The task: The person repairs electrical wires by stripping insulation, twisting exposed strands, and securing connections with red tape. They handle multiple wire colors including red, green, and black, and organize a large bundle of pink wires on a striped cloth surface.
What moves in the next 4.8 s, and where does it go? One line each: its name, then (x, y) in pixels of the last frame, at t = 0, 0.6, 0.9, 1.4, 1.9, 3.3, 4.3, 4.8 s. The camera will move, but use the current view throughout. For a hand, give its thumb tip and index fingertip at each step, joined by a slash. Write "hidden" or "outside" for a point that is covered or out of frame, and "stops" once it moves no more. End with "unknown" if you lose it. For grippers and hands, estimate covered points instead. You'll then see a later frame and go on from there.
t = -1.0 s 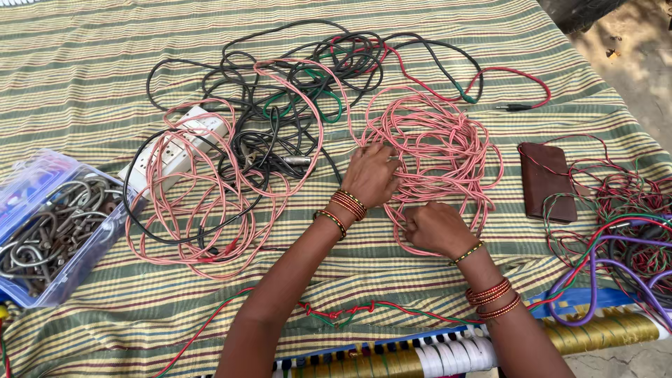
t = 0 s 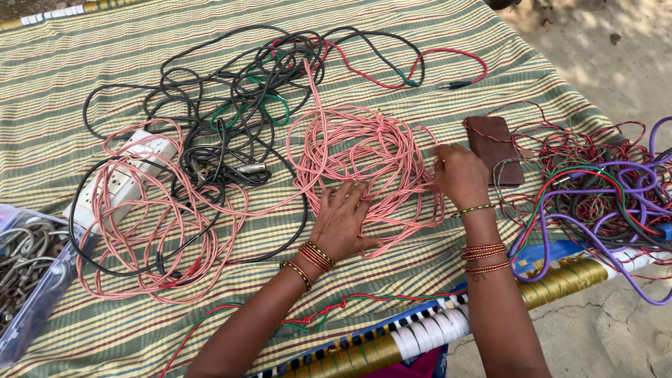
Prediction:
tangled bundle of pink wire: (362, 168) (350, 151) (271, 118) (315, 151) (288, 151) (321, 146) (347, 173) (334, 178)
left hand: (382, 245)/(370, 198) (324, 160)/(318, 162) (248, 142)/(253, 156) (292, 160)/(292, 152) (239, 147)/(244, 155) (274, 155)/(268, 148) (235, 189)/(209, 141) (285, 211)/(264, 141)
right hand: (439, 160)/(432, 153) (463, 146)/(454, 145) (383, 166)/(386, 148) (339, 205)/(335, 188) (425, 203)/(417, 206) (537, 144)/(514, 169) (562, 134)/(545, 132) (430, 152)/(427, 165)

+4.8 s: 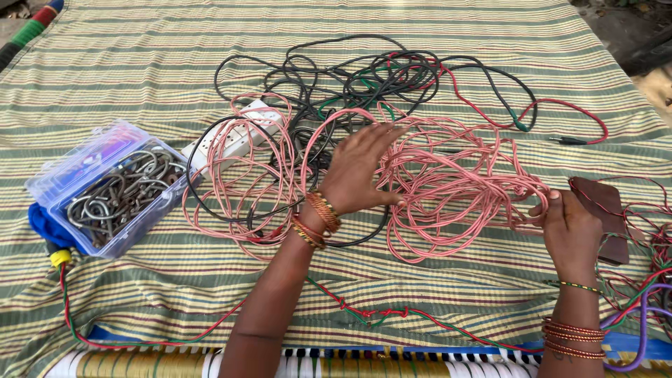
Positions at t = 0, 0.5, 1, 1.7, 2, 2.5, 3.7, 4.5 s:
tangled bundle of pink wire: (446, 187) (457, 176) (265, 77) (258, 152) (279, 153) (275, 156) stops
left hand: (395, 202)/(399, 134) (410, 168)/(414, 151) (154, 14)/(124, 2) (472, 177)/(483, 171) (462, 187)/(475, 194) (480, 214)/(492, 219) (486, 219)/(491, 219) (469, 217)/(468, 227)
right hand: (554, 191)/(543, 203) (567, 189)/(554, 197) outside (451, 214)/(457, 199) (545, 195)/(556, 183) (541, 196)/(530, 171) (512, 197)/(489, 192) (475, 205)/(471, 208)

